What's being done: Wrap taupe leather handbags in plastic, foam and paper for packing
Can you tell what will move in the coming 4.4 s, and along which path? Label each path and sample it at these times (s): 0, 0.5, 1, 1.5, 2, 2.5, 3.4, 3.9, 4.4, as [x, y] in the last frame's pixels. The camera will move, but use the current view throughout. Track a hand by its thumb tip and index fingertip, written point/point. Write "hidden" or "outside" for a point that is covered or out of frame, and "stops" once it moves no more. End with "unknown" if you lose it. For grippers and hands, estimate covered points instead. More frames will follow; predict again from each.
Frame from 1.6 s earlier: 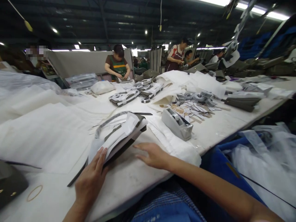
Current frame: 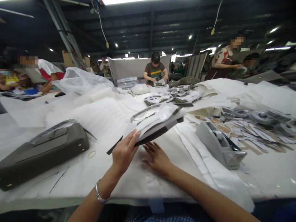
paper-wrapped taupe handbag: [154, 125] [161, 149] [155, 149] [155, 149] [157, 150] [158, 148] [160, 150] stops
white tissue paper strip: [154, 176] [154, 186] [148, 155] [145, 137] [141, 126] [144, 150] [148, 181] [148, 182] [147, 184]
left hand: [137, 142]/[140, 131] [147, 163]/[156, 156] [150, 165]/[158, 159] [150, 166]/[158, 159] [150, 167]/[158, 159] [149, 165]/[152, 158] [144, 166]/[149, 155] [147, 167]/[150, 155] [145, 168]/[151, 159]
right hand: [142, 160]/[140, 145] [160, 157]/[152, 152] unknown

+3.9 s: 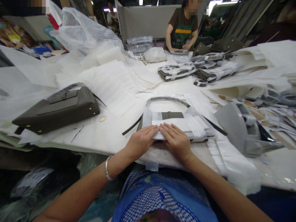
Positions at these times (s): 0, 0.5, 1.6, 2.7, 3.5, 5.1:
paper-wrapped taupe handbag: [173, 125] [173, 126] [172, 125] [170, 125] [168, 122] [170, 125]
white tissue paper strip: [154, 151] [153, 152] [154, 154] [156, 156] [160, 133] [155, 130]
left hand: [155, 139]/[160, 129] [153, 139]/[161, 133] [153, 140]/[160, 134] [153, 140]/[161, 134] [151, 139]/[155, 136] [150, 140]/[158, 131]
right hand: [163, 137]/[157, 127] [166, 138]/[161, 127] [164, 157]/[158, 145] [162, 165]/[153, 165] [156, 124]/[156, 125] [274, 119]/[270, 128]

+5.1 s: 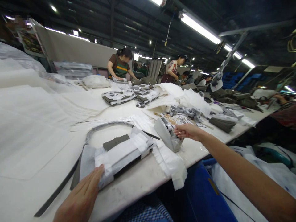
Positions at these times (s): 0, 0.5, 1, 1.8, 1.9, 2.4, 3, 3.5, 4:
paper-wrapped taupe handbag: [118, 154] [118, 153] [118, 152] [108, 158] [110, 155] [109, 156] [109, 153] [109, 154] [115, 152]
left hand: [95, 187]/[104, 169] [94, 187]/[100, 170] [95, 185]/[104, 168] [92, 183]/[102, 170] [89, 185]/[102, 171] [88, 184]/[102, 171] [93, 182]/[103, 169] stops
right hand: [175, 125]/[176, 130] [186, 146]/[185, 150] [189, 154]/[183, 153] [103, 160]/[104, 160] [101, 162]/[103, 161] [101, 161]/[102, 159] [98, 157]/[101, 148] [97, 157]/[99, 151] [107, 138]/[106, 136]

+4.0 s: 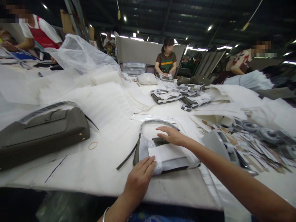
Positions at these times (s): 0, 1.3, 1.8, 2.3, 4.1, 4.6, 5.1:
paper-wrapped taupe handbag: [166, 152] hidden hidden [181, 137] hidden hidden [200, 147]
white tissue paper strip: [155, 159] hidden hidden [170, 142] hidden hidden hidden
coiled plastic-wrapped strap: hidden [243, 127] [242, 126] [229, 124] hidden hidden [195, 116]
brown and white card strip: hidden hidden hidden hidden hidden [252, 164] [283, 172]
right hand: [159, 136]/[156, 132] [228, 128]/[229, 126] [238, 125]/[240, 122] [239, 129]/[226, 127] [262, 149]/[254, 145] [251, 161]/[253, 160] [284, 174]/[280, 174]

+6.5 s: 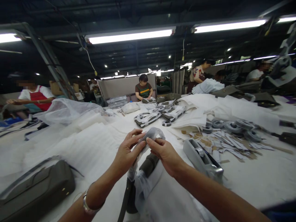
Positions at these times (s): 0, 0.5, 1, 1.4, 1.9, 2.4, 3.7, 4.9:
paper-wrapped taupe handbag: [147, 176] [142, 178] [144, 180] [146, 181] [148, 179] [154, 172] [155, 171] [145, 175]
coiled plastic-wrapped strap: [147, 139] [143, 147] [145, 139] [150, 141] [153, 142] [140, 152] [144, 145] [150, 140]
brown and white card strip: [149, 142] [147, 145] [147, 144] [148, 144] [149, 145] [144, 146] [144, 143] [149, 143]
left hand: [145, 143]/[146, 134] [144, 142]/[130, 126] [146, 149]/[148, 138] [143, 148]/[146, 138] [143, 153]/[146, 138] [148, 150]/[144, 140] [148, 144]/[143, 136] [151, 147]/[148, 139]
right hand: [148, 139]/[144, 139] [159, 138]/[149, 142] [151, 146]/[149, 141] [147, 146]/[148, 145] [149, 150]/[148, 151] [177, 148]/[174, 146] [222, 176]/[221, 180] [154, 147]/[155, 152]

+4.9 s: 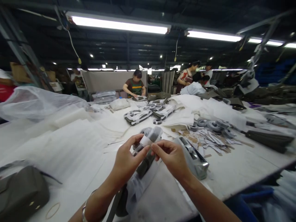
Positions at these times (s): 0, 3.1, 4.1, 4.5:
paper-wrapped taupe handbag: [141, 176] [149, 170] stops
coiled plastic-wrapped strap: [147, 138] [142, 153] stops
brown and white card strip: [146, 141] [151, 137] hidden hidden
small clear plastic sleeve: hidden [197, 117] [174, 168] [174, 160]
left hand: [148, 145]/[144, 136] [147, 150]/[145, 142] [169, 144]/[169, 151] [171, 145]/[171, 152]
right hand: [152, 145]/[152, 151] [195, 115]/[194, 118] [171, 173]/[165, 157] [186, 158]/[169, 159]

